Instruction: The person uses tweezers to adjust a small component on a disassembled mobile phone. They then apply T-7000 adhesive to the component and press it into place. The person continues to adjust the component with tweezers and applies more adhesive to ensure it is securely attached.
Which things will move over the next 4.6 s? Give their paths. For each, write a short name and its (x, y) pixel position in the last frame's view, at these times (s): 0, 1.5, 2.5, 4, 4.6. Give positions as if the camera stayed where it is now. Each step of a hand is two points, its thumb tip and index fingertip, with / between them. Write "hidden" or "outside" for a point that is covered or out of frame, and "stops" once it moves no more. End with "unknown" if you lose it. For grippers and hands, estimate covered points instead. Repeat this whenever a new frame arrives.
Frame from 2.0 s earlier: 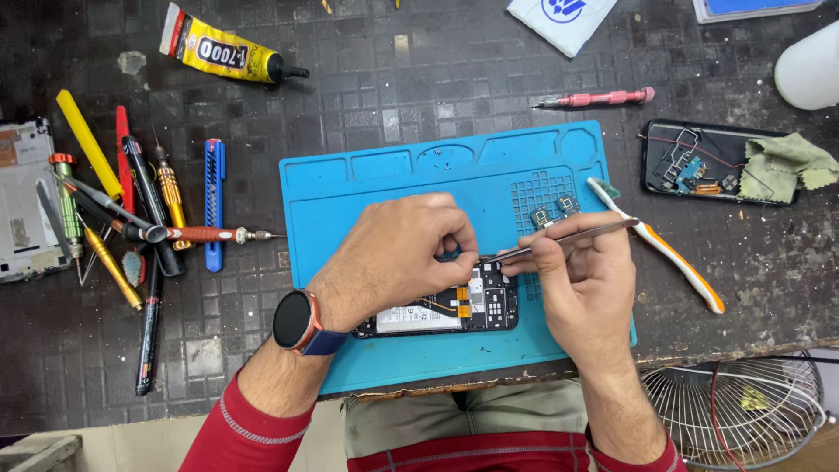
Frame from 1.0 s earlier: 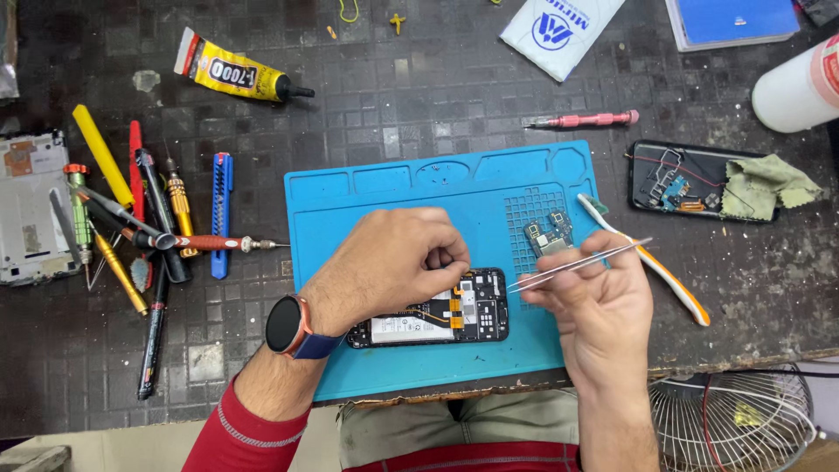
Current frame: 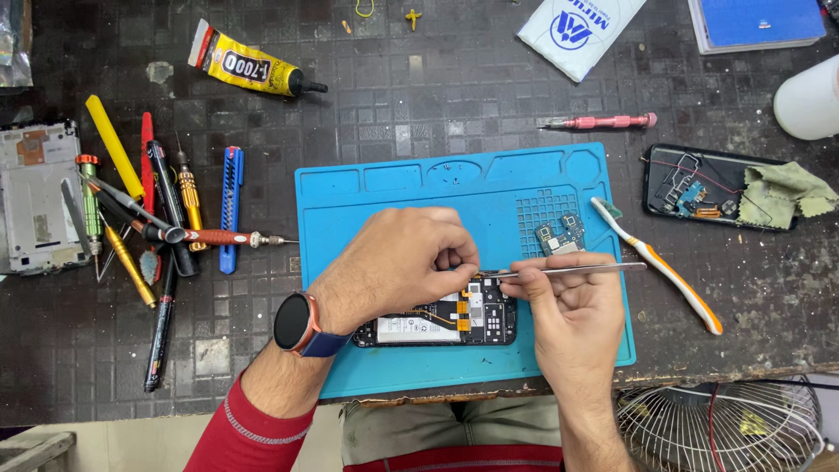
metal tweezers: (570, 270) (562, 271) (562, 272) (560, 285) (554, 284)
right hand: (530, 268)/(549, 260) (521, 269)/(551, 260) (521, 269)/(550, 262) (516, 278)/(549, 274) (510, 276)/(544, 274)

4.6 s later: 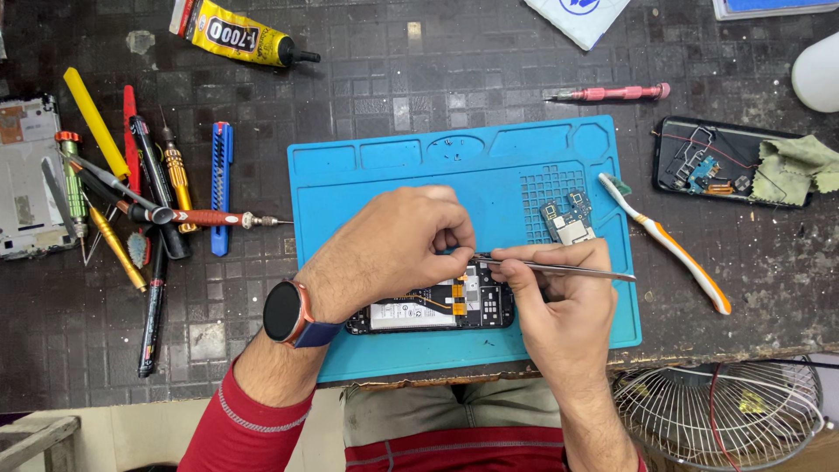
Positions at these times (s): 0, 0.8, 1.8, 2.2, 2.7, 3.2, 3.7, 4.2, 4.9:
right hand: (511, 261)/(547, 259) (511, 258)/(547, 258) (511, 259)/(542, 257) (508, 261)/(539, 261) (514, 260)/(544, 261) (506, 262)/(541, 261) (520, 264)/(552, 263) (524, 265)/(557, 261) (533, 266)/(563, 262)

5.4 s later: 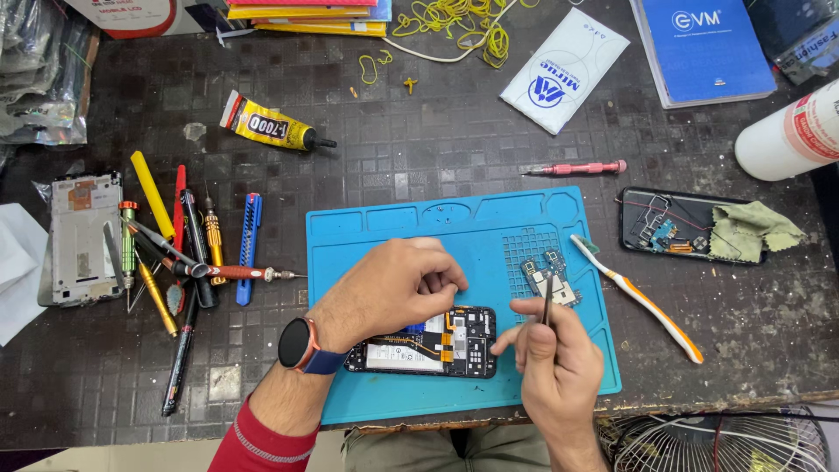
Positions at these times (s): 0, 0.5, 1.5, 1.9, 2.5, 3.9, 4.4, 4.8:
metal tweezers: (548, 304) (556, 309) (531, 310) (535, 279) (559, 313) (471, 357) (471, 355) (489, 350)
yellow T-7000 glue tube: (266, 125) (266, 125) (266, 125) (266, 125) (266, 125) (301, 158) (322, 156) (355, 163)
black glue cap: (325, 143) (325, 143) (325, 143) (325, 143) (325, 143) (361, 168) (337, 144) (314, 134)
left hand: (449, 291)/(459, 285) (429, 247)/(437, 234) (439, 260)/(444, 241) (414, 210)/(414, 194) (367, 189)/(346, 159) (357, 192)/(331, 152) (373, 181)/(346, 142) (369, 182)/(350, 150)
right hand: (534, 320)/(518, 305) (548, 325)/(551, 288) (533, 330)/(530, 302) (537, 304)/(533, 275) (556, 325)/(563, 309) (481, 366)/(503, 359) (494, 382)/(512, 372) (520, 373)/(514, 347)

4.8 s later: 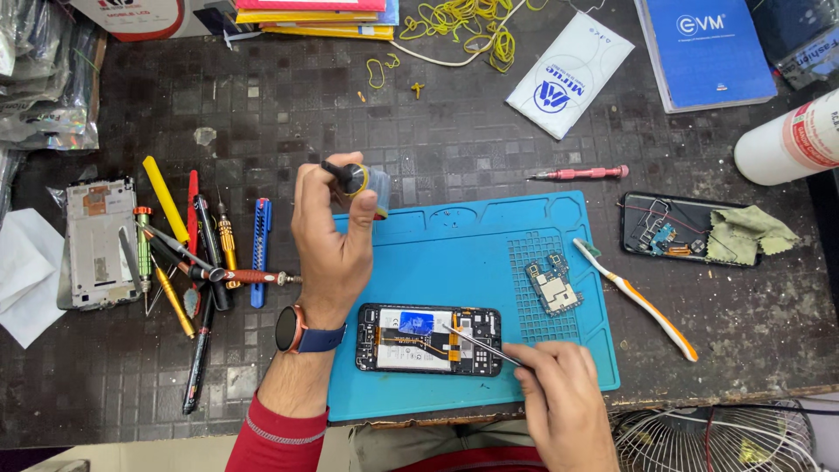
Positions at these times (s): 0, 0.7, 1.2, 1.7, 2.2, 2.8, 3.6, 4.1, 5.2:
metal tweezers: (493, 350) (697, 294) (689, 301) stops
yellow T-7000 glue tube: (368, 187) (441, 192) (436, 182) (436, 181) (496, 263) (531, 337) (593, 330) (589, 328) (596, 355)
black glue cap: (333, 169) (366, 222) (363, 221) (364, 222) (415, 243) (408, 233) (400, 221) (387, 222) (387, 222)
disassembled phone with exposed battery: (429, 340) (429, 340) (429, 340) (429, 340) (429, 340) (429, 340) (429, 340) (429, 340) (428, 359)
small black phone component: hidden (508, 348) (507, 351) (543, 327) (577, 304) stops
left hand: (377, 193)/(358, 161) (415, 224)/(392, 192) (413, 218)/(390, 189) (414, 217)/(389, 188) (448, 275)/(433, 245) (461, 357)/(466, 339) (415, 225)/(408, 207) (420, 227)/(404, 199) (422, 385)/(396, 340)
right hand: (523, 370)/(516, 345) (712, 324)/(722, 312) (510, 367)/(513, 342) (520, 372)/(529, 358) (542, 354)/(616, 317) (532, 355)/(509, 315) (605, 334)/(578, 308) (609, 332)/(572, 304) (595, 351)/(575, 305)

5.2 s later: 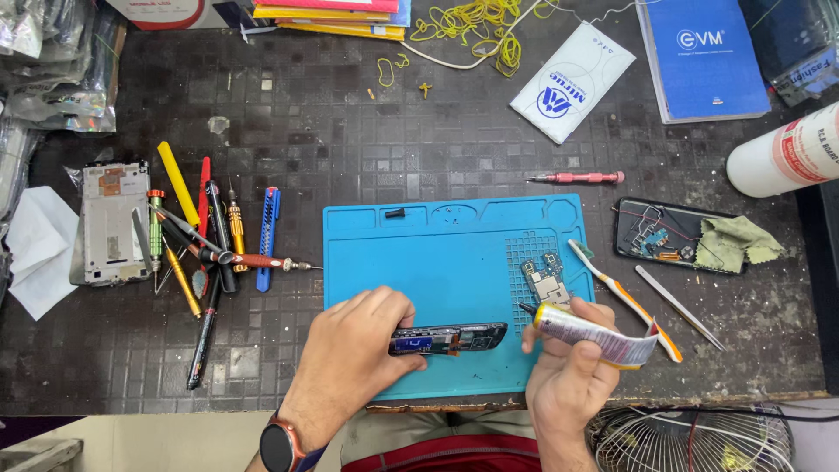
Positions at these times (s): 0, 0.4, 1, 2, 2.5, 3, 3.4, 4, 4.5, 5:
yellow T-7000 glue tube: (595, 338) (594, 334) (560, 331) (554, 333) (559, 336) (567, 334) (572, 334) (579, 335) stops
right hand: (591, 342)/(574, 300) (592, 353)/(577, 312) (543, 343)/(534, 316) (522, 337)/(522, 316) (523, 336)/(523, 318) (532, 335)/(532, 315) (537, 336)/(537, 317) (542, 335)/(544, 315) stops

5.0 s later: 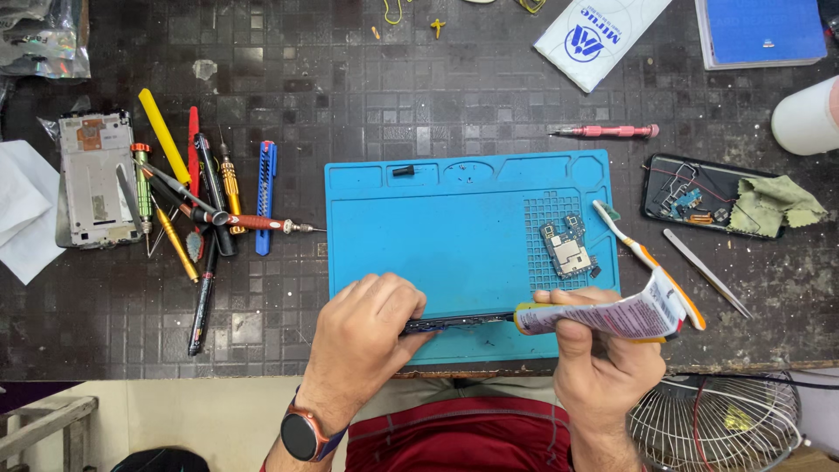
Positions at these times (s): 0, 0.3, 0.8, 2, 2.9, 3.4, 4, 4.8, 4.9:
yellow T-7000 glue tube: (602, 316) (586, 315) (652, 312) (762, 331) (683, 363) (634, 335) (567, 317) hidden hidden
black glue cap: (402, 170) (402, 170) (402, 170) (402, 170) (399, 197) (409, 213) hidden hidden hidden
disassembled phone with exposed battery: (443, 321) (445, 323) (445, 320) (440, 282) (430, 308) stops
left hand: (432, 335)/(415, 310) (431, 335)/(416, 309) (434, 334)/(417, 307) (437, 324)/(422, 252) (412, 218)/(403, 196) (418, 234)/(415, 212) outside/(536, 433) outside/(533, 432) (547, 470)/(529, 434)
right hand: (563, 316)/(561, 293) (548, 317)/(546, 294) (649, 316)/(630, 304) (768, 335)/(757, 345) (714, 359)/(673, 358) (646, 333)/(624, 318) (580, 326)/(556, 295) (510, 456)/(541, 441) (513, 456)/(543, 440)

